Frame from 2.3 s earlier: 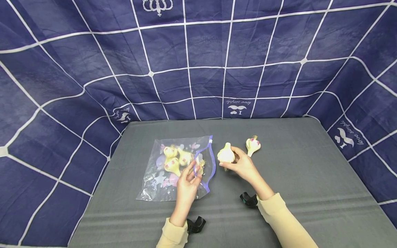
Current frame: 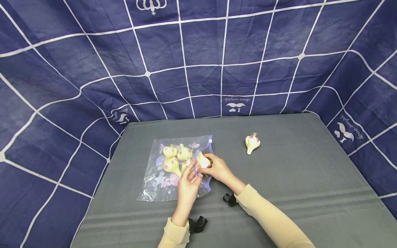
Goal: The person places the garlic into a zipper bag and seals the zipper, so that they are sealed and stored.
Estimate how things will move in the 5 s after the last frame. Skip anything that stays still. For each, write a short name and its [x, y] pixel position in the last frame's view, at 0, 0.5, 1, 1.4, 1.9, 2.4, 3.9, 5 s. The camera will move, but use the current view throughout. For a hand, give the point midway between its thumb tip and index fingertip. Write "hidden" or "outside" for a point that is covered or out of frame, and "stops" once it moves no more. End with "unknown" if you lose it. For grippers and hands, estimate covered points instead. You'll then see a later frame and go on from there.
white garlic bulb: [203, 161] [199, 159] [194, 160] [199, 161] [196, 164] stops
right hand: [199, 163] [197, 163] [196, 162] [199, 162] [212, 161] [235, 152] [258, 143] [251, 141]

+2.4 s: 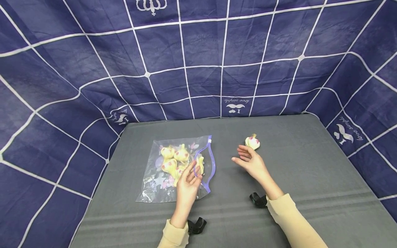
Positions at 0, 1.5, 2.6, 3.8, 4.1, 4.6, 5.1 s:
white garlic bulb with purple marks: [252, 143] [252, 143] [251, 143] [245, 147] [240, 149] [226, 155] [216, 159]
right hand: [235, 154] [258, 144] [251, 142] [245, 146] [239, 149] [225, 155] [213, 160]

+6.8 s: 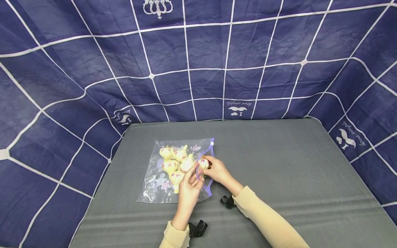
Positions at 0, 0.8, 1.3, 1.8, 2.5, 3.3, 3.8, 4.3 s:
white garlic bulb with purple marks: [204, 164] [196, 165] stops
left hand: [198, 174] [199, 174] [199, 173] [199, 173] [199, 173] [200, 174] [202, 174] [206, 178]
right hand: [198, 166] [197, 171] [201, 166] [210, 164] [220, 156] [216, 149] stops

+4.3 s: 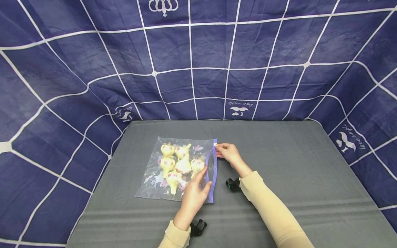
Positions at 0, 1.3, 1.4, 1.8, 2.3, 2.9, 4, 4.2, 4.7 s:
left hand: [207, 177] [215, 198] [214, 197] [210, 177] [210, 156] [207, 135] [211, 135] [210, 136] [207, 136]
right hand: [214, 147] [212, 146] [211, 146] [211, 145] [212, 144] [211, 144] [212, 139] stops

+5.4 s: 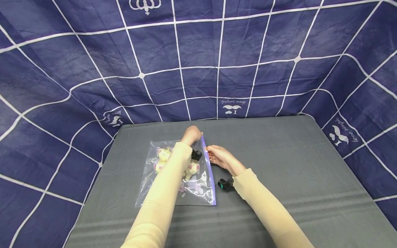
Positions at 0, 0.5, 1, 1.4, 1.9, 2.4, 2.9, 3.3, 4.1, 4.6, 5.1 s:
clear zipper bag with purple seal: [177, 172] [179, 173] [181, 173] [180, 173] [180, 174] [181, 174] [182, 174] [184, 174] [182, 174] [185, 174] [195, 171]
white garlic bulb: hidden hidden hidden hidden hidden hidden hidden hidden [179, 175] [181, 174] [192, 171]
white garlic bulb with purple marks: [194, 169] [194, 169] [194, 169] [194, 169] [194, 169] [194, 169] [194, 169] [194, 169] [194, 172] [196, 170] [206, 167]
left hand: [198, 134] [198, 133] [199, 133] [196, 132] [197, 131] [199, 133] [200, 135] [191, 135] [144, 169] [144, 172] [156, 167]
right hand: [204, 151] [206, 155] [209, 157] [210, 165] [214, 181] [220, 200] [216, 187] [214, 170] [213, 163] [215, 162] [225, 160]

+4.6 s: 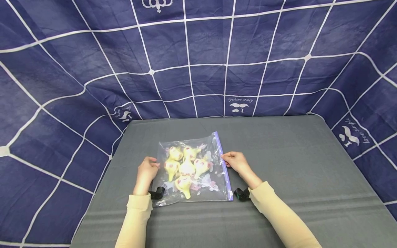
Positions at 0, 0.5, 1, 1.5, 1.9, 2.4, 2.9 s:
clear zipper bag with purple seal: [190, 169] [201, 166] [208, 165] [214, 164] [218, 164] stops
white garlic bulb: [187, 168] [197, 165] [205, 164] [210, 163] [213, 163] stops
white garlic bulb with purple marks: [202, 165] [212, 163] [219, 162] [224, 161] [228, 161] stops
left hand: [151, 165] [163, 161] [171, 159] [176, 159] stops
right hand: [221, 158] [231, 156] [239, 155] [245, 154] [249, 155] [250, 156] [253, 156]

